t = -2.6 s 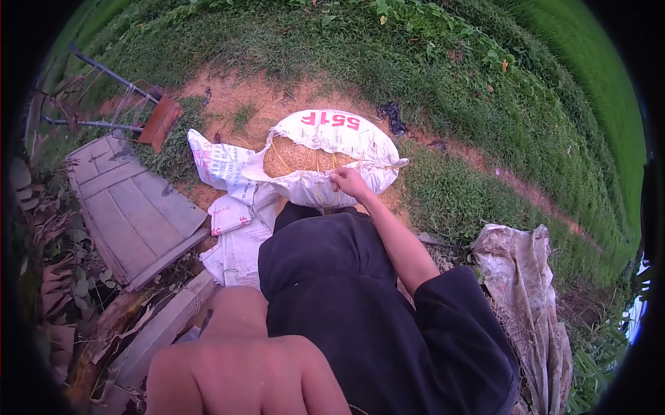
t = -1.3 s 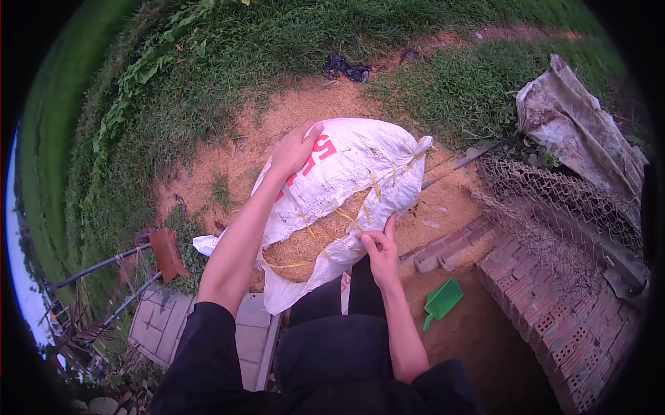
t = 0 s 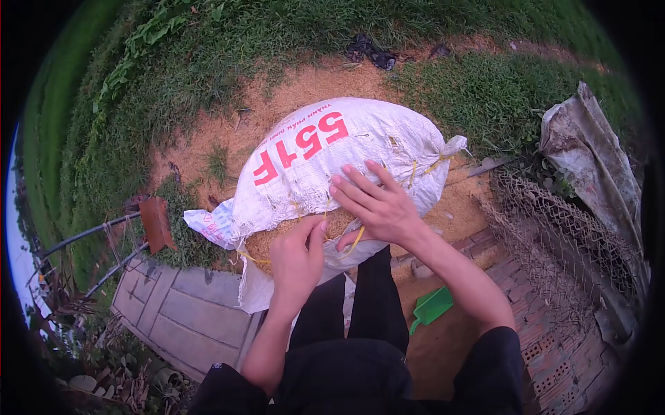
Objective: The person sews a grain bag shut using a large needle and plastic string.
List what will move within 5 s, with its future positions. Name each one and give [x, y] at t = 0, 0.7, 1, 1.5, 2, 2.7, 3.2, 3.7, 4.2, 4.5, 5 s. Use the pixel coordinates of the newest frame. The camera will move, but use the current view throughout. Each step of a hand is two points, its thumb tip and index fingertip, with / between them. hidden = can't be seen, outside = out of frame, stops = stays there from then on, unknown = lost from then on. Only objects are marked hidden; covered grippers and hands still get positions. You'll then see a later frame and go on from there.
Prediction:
yellow plastic string: [353, 241] [298, 215] [301, 219] [314, 218] [331, 216] [333, 233] [324, 273] [312, 255] [322, 253] [317, 253] [230, 274]
left hand: [322, 225]/[323, 223] [292, 222]/[293, 221] [298, 228]/[301, 227] [310, 227]/[312, 224] [315, 225]/[311, 219] [307, 227]/[308, 226] [336, 317]/[341, 311] [333, 318]/[337, 309] [292, 273]/[285, 264] [267, 259]/[269, 249] [156, 279]/[153, 273]
right hand: [340, 241]/[335, 189] [371, 225]/[341, 186] [362, 227]/[340, 195] [334, 222]/[335, 220] [340, 226]/[340, 227] [342, 256]/[344, 254] [350, 251]/[353, 238] [323, 270]/[326, 275] [337, 272]/[338, 277] [339, 268]/[339, 271] [326, 280]/[326, 274]

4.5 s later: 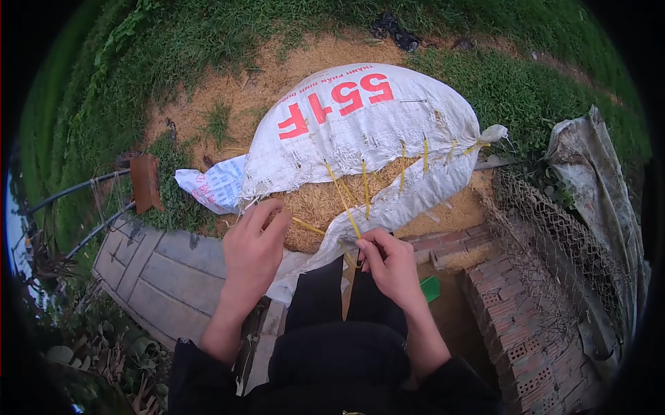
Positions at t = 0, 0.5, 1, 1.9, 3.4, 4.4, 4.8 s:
yellow plastic string: [351, 222] [236, 235] [238, 291] [314, 211] [276, 215] [275, 200] [255, 175]
left hand: [282, 226]/[288, 214] [146, 242]/[142, 234] [208, 276]/[201, 276] [306, 253]/[318, 242] [270, 182]/[270, 175] [272, 135]/[276, 135] [147, 164]/[158, 162]
right hand: [360, 243]/[359, 246] [342, 255]/[342, 249] [251, 321]/[238, 291] [320, 202]/[315, 194] [303, 176]/[296, 182] [294, 183]/[290, 172] [336, 219]/[334, 202]

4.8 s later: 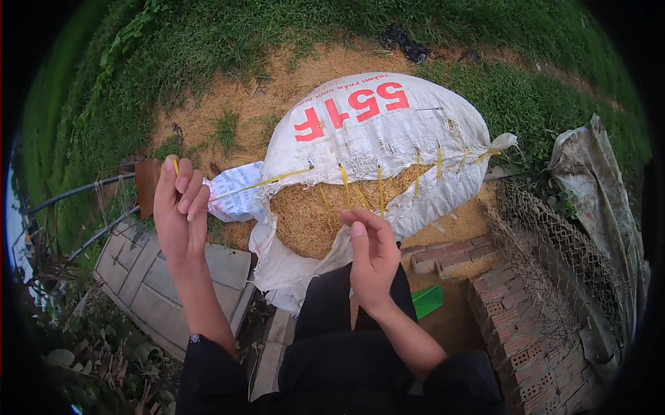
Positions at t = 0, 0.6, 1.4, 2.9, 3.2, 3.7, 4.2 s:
yellow plastic string: [272, 181] [279, 201] [242, 222] [303, 262] [335, 257] [382, 219] [382, 219]
left hand: [161, 163]/[173, 162] [252, 224]/[248, 213] [204, 233]/[205, 229] [287, 320]/[285, 316] [335, 312]/[336, 308] [400, 221]/[393, 213] [372, 207]/[363, 200]
right hand: [354, 226]/[352, 209] [263, 141]/[270, 130] [275, 162]/[294, 145] [384, 252]/[383, 245] [356, 281]/[349, 272] [469, 202]/[473, 196] [454, 214]/[459, 208]

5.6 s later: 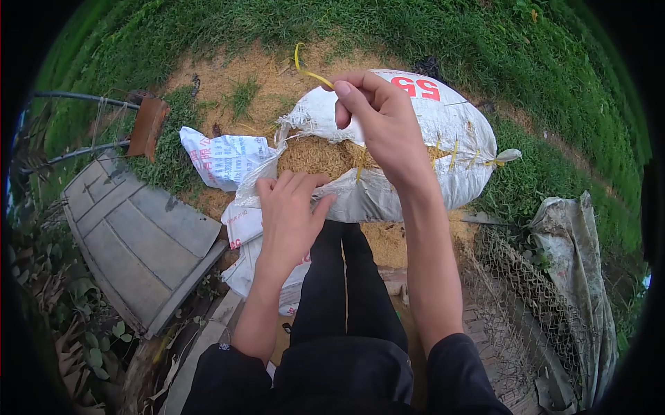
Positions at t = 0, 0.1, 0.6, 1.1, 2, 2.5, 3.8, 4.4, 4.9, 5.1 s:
white 551F grain sack: [378, 150] [376, 154] [384, 148] [386, 150] [390, 148] [394, 147] [395, 137] [387, 123] [367, 149] [368, 166]
yellow plastic string: [322, 80] [354, 95] [378, 225] [368, 190] [360, 179] [327, 169] [355, 132] [351, 140] [356, 151] [357, 176]
left hand: [332, 196]/[324, 187] [337, 196]/[330, 187] [333, 192]/[329, 184] [332, 190]/[327, 182] [337, 191]/[335, 185] [242, 142]/[227, 134] [294, 141]/[299, 132] [332, 166]/[332, 157] [277, 196]/[298, 190] [294, 205]/[306, 185]
right hand: [337, 87]/[327, 96] [372, 101]/[354, 101] [374, 264]/[368, 254] [351, 213]/[354, 213] [345, 207]/[347, 205] [350, 201]/[361, 189] [319, 143]/[310, 147] [346, 179]/[345, 171] [473, 87]/[462, 86] [478, 85]/[462, 67]

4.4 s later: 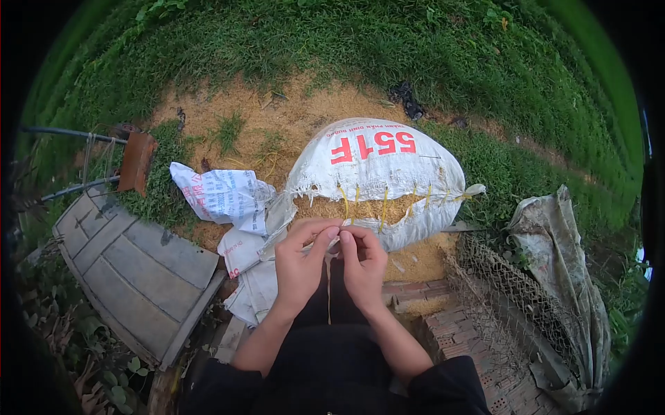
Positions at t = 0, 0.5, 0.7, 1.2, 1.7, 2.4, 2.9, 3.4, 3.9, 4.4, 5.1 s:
white 551F grain sack: [372, 187] [360, 224] [361, 232] [386, 245] [387, 251] [385, 260] [390, 266] [394, 267] [393, 250] [388, 226] [373, 204]
yellow plastic string: [346, 207] [347, 202] [356, 238] [347, 248] [346, 250] [341, 262] [342, 267] [344, 269] [348, 256] [342, 237] [323, 196]
left hand: [335, 232]/[334, 223] [301, 263]/[313, 254] [311, 264]/[316, 246] [335, 263]/[336, 244] [335, 263]/[339, 247] [330, 274]/[330, 253] [330, 277]/[332, 258] [332, 280]/[332, 260] [337, 251]/[338, 246] [312, 247]/[311, 239] [320, 238]/[320, 242]
right hand: [343, 235]/[342, 228] [442, 142]/[433, 140] [442, 173]/[431, 156] [359, 247]/[361, 242] [353, 257]/[358, 253] [346, 267]/[350, 264] [346, 275]/[348, 269] [349, 275]/[352, 269] [362, 273]/[362, 267] [357, 242]/[358, 237] [330, 179]/[332, 173]

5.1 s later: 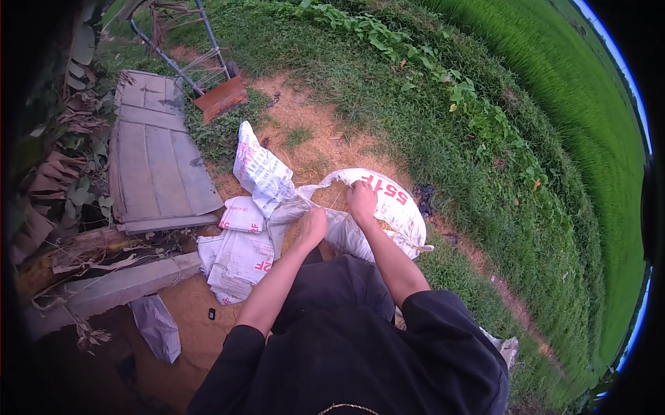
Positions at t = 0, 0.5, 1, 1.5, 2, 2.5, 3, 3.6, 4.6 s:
yellow plastic string: [341, 195] [346, 201] [349, 197] [357, 184] [366, 182] [372, 187] [365, 177] [368, 188] [379, 202]
left hand: [323, 214]/[320, 218] [334, 202]/[333, 204] [337, 194]/[337, 191] [334, 183]/[337, 182] [335, 194]/[336, 194] [351, 185]/[351, 181] [352, 167]/[346, 176] [288, 217]/[288, 214] [314, 245]/[313, 242]
right hand: [350, 189]/[354, 187] [350, 192]/[352, 191] [355, 169]/[351, 176] [363, 156]/[359, 163] [387, 152]/[384, 158] [404, 175]/[397, 179] [394, 172]/[385, 175] [442, 144]/[431, 140] [411, 200]/[412, 199]

